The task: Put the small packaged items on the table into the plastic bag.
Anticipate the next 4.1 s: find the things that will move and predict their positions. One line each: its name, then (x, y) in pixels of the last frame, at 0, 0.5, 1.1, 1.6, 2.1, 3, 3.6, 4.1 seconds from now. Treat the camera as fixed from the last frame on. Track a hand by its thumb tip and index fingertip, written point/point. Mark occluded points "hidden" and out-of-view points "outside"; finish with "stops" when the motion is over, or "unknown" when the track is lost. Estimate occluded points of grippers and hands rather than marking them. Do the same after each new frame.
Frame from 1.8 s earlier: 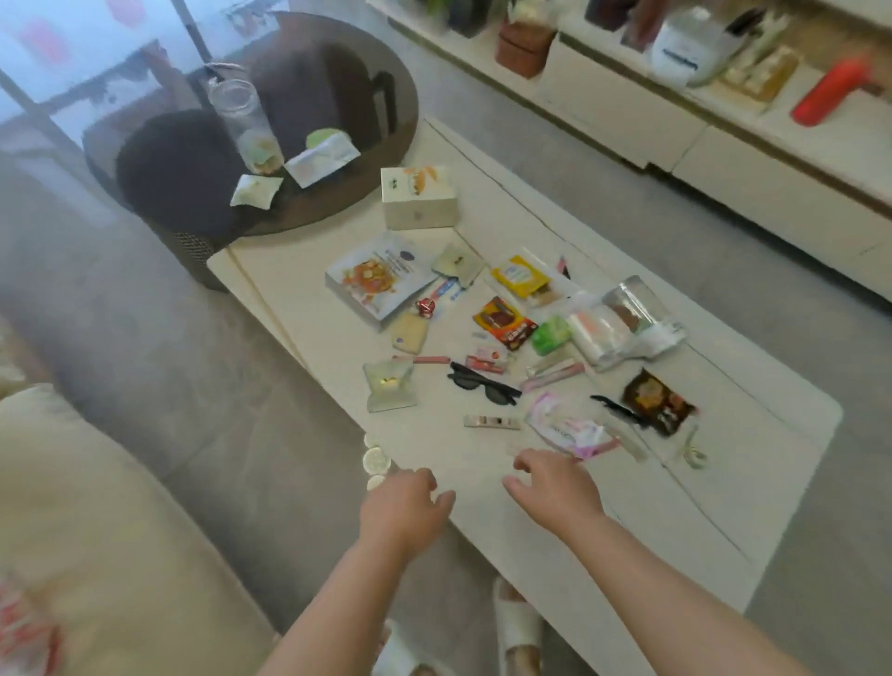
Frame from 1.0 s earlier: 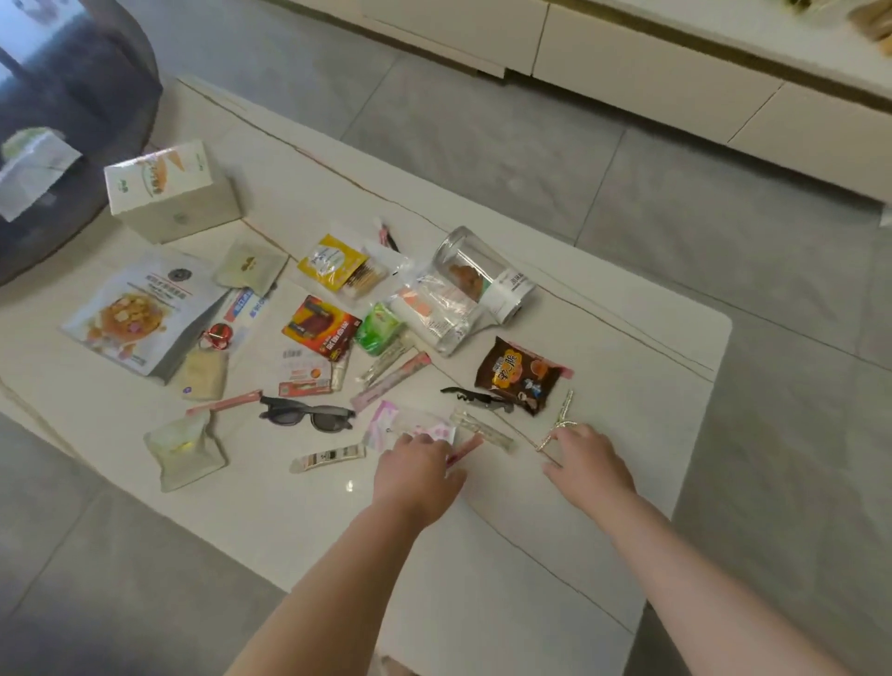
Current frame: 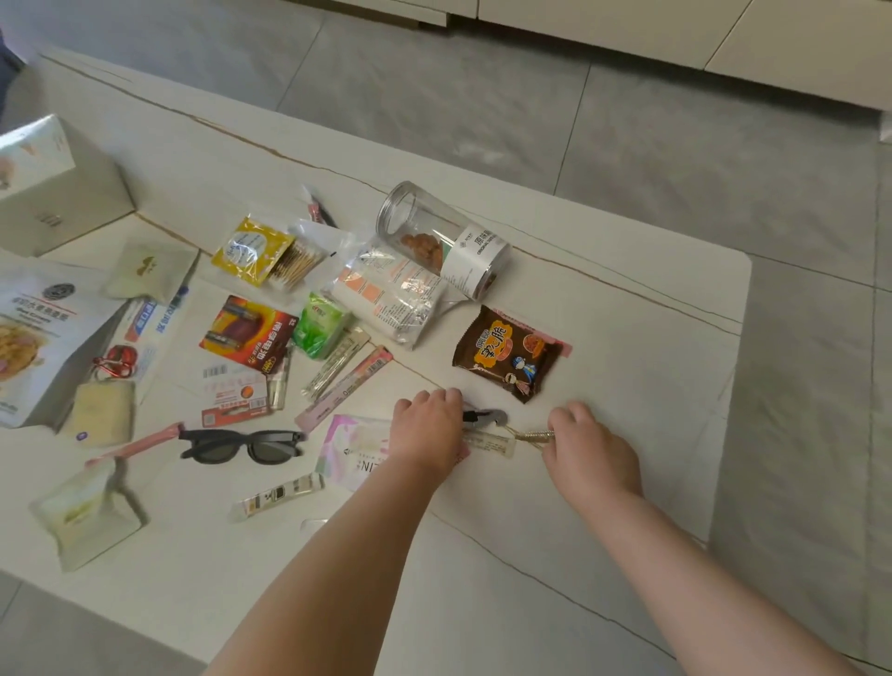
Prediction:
black hair clip: (477, 417) (477, 421) (317, 454) outside outside outside outside hidden
gold metal hair claw: (537, 438) (518, 441) (442, 502) outside outside outside hidden hidden
silvery stick sachet: (485, 442) (479, 438) (329, 467) outside outside outside hidden hidden
left hand: (470, 431)/(458, 401) (459, 430)/(454, 408) (313, 465)/(312, 487) outside outside outside outside outside
right hand: (553, 429)/(555, 423) (537, 431)/(544, 434) (423, 457)/(457, 492) outside outside outside outside outside

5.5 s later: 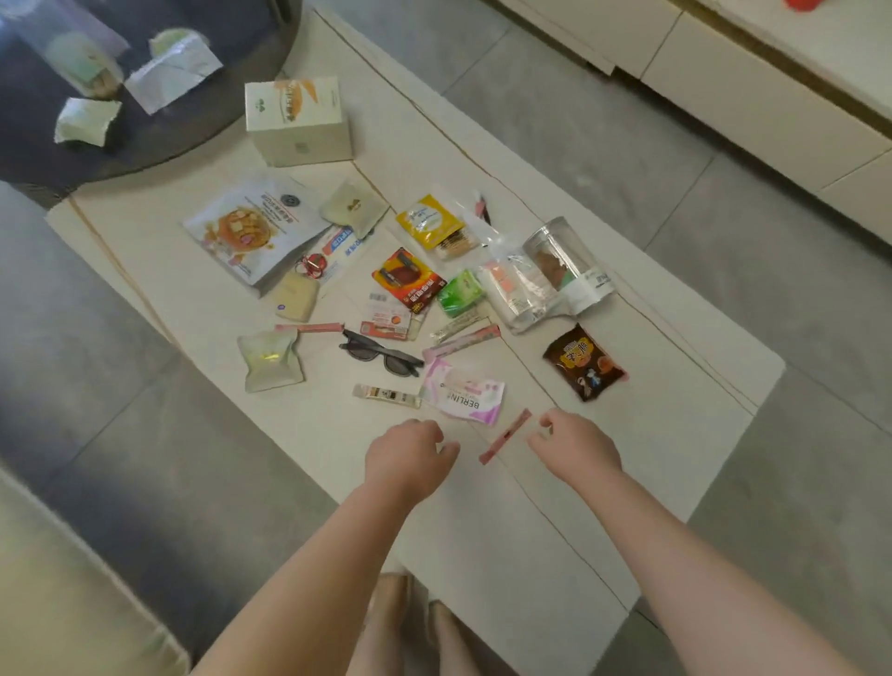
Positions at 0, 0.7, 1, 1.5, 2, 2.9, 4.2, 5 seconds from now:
pink and white BERLIN packet: (464, 393) (476, 396) (479, 397) (520, 417) (534, 424) (437, 417) outside outside
brown snack packet: (584, 362) (574, 351) (565, 351) (573, 363) (573, 372) (518, 420) outside outside
red-pink stick sachet: (505, 436) (505, 436) (505, 436) (491, 446) (465, 456) (400, 479) outside outside
left hand: (455, 434)/(440, 429) (473, 395)/(481, 366) (482, 388)/(473, 357) (522, 405)/(509, 397) (515, 415)/(512, 405) (438, 404)/(417, 398) outside outside
right hand: (535, 424)/(541, 414) (570, 366)/(585, 340) (558, 368)/(592, 328) (576, 356)/(599, 341) (573, 364)/(593, 362) (502, 407)/(518, 395) outside outside

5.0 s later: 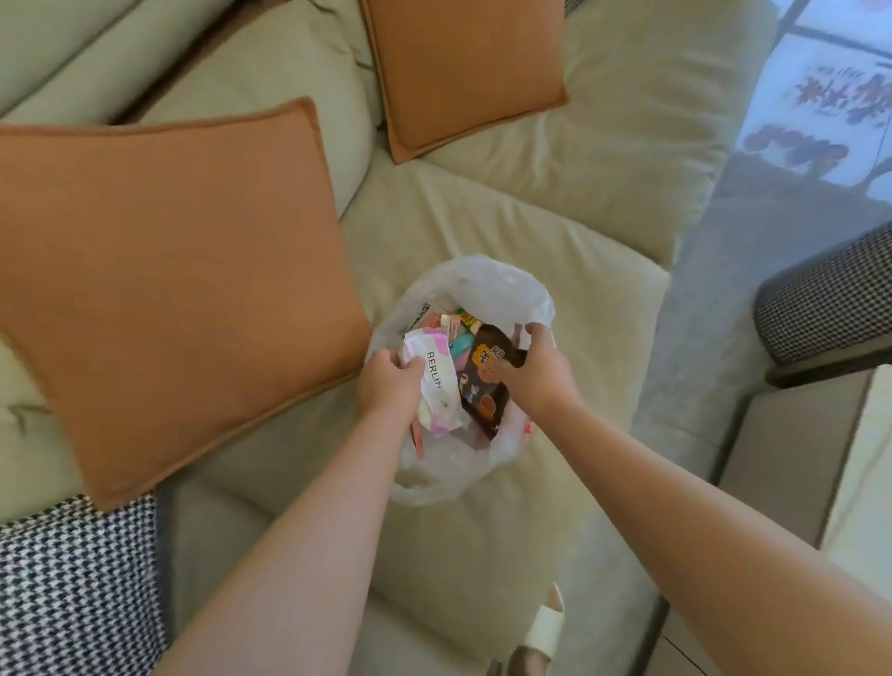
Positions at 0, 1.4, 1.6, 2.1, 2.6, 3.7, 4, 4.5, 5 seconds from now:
pink and white BERLIN packet: (435, 379) (418, 353) stops
brown snack packet: (488, 376) (483, 356) stops
left hand: (416, 358)/(407, 366) outside outside outside outside outside outside outside outside
right hand: (493, 361)/(522, 325) outside outside outside outside outside outside outside outside

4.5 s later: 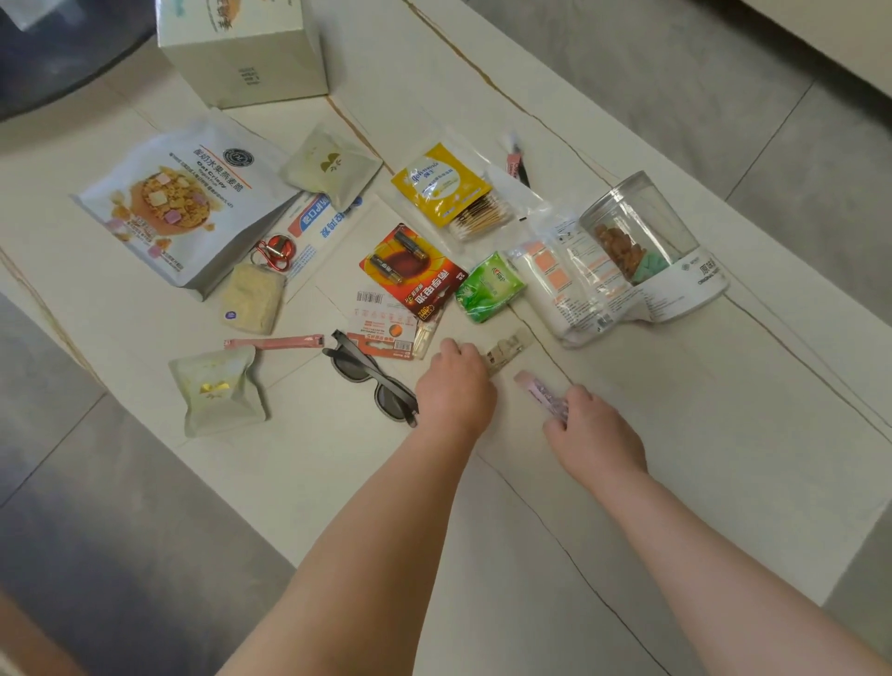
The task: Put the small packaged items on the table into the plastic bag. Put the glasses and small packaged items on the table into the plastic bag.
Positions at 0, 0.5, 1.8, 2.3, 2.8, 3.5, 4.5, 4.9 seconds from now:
white stick sachet with dark print: (502, 354) (396, 410) outside outside outside hidden hidden hidden
small clear plastic case: (552, 403) (503, 448) outside outside hidden hidden hidden hidden
long pale pink sachet: (542, 394) (482, 437) outside outside outside hidden hidden hidden
beige stick sachet: (510, 347) (413, 397) outside outside outside hidden hidden hidden
black sunglasses: (372, 379) (372, 379) (372, 379) (372, 379) (372, 379) (372, 379) (360, 381) (344, 390)
pale green tea pouch: (219, 390) (219, 390) (219, 390) (219, 390) (219, 390) (219, 390) (241, 375) (261, 368)
left hand: (480, 369)/(470, 360) (409, 418)/(389, 435) outside outside outside (4, 590)/(36, 576) (210, 388)/(167, 345) (222, 393)/(199, 342)
right hand: (559, 411)/(567, 407) (504, 476)/(498, 468) outside outside outside (187, 513)/(221, 478) (365, 383)/(372, 370) (329, 390)/(332, 383)

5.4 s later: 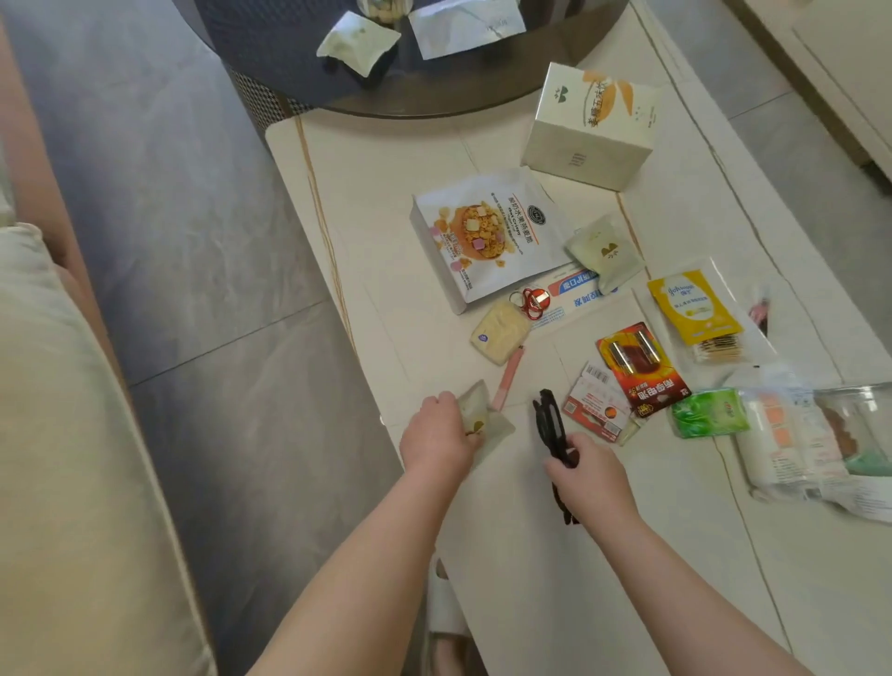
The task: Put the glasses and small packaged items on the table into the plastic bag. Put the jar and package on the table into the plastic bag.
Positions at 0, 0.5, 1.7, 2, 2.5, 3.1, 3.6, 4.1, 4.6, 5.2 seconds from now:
black sunglasses: (557, 452) (453, 424) outside outside stops
pale green tea pouch: (478, 420) (351, 422) outside outside stops
clear jar of nuts: (859, 443) (859, 443) (859, 443) (859, 443) (859, 443) (859, 443) (859, 443) (844, 432) (821, 441) (782, 507)
white and orange plastic package: (786, 440) (786, 440) (786, 440) (786, 440) (786, 440) (786, 440) (786, 440) (786, 440) (772, 428) (764, 477)
left hand: (479, 427)/(450, 412) (342, 440)/(316, 441) outside outside outside (410, 584)/(399, 562) (636, 526)/(600, 505) (779, 468)/(747, 435) (784, 451)/(736, 431) (785, 493)/(753, 468)
right hand: (551, 455)/(550, 445) (430, 431)/(436, 411) outside outside outside/(33, 585) (541, 562)/(552, 519) (773, 564)/(761, 537) (877, 480)/outside (853, 477)/outside (815, 538)/(868, 538)

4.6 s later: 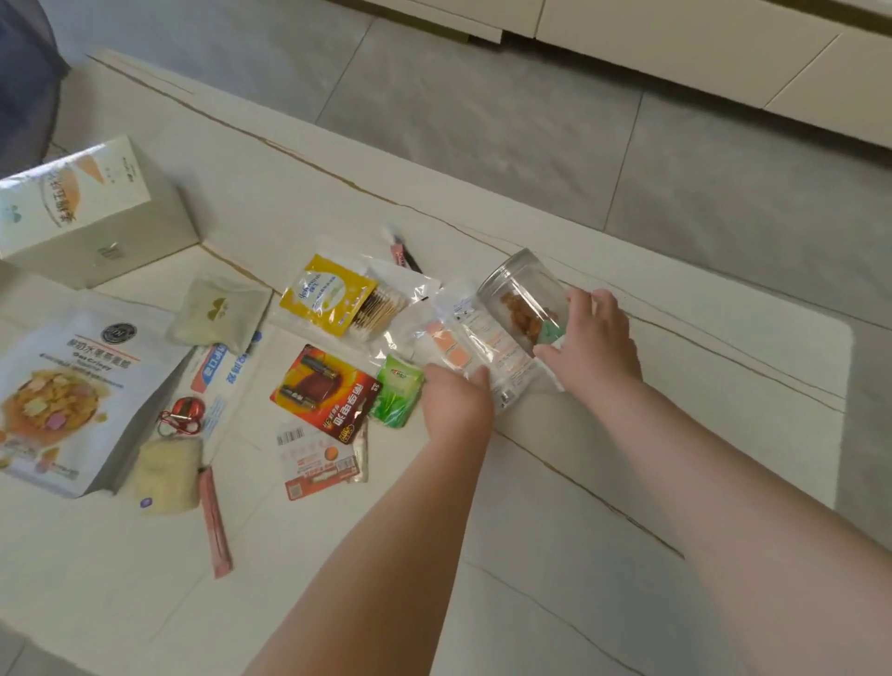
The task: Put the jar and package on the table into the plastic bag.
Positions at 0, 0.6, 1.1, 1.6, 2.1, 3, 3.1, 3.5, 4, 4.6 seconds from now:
clear jar of nuts: (535, 309) (536, 402) (273, 537) hidden hidden hidden hidden hidden outside outside
white and orange plastic package: (467, 348) (453, 423) outside hidden hidden hidden outside outside outside outside
left hand: (480, 365)/(448, 372) (469, 428)/(443, 420) outside/(53, 673) unknown
right hand: (539, 343)/(572, 298) (523, 441)/(572, 393) (235, 670)/(350, 447) unknown

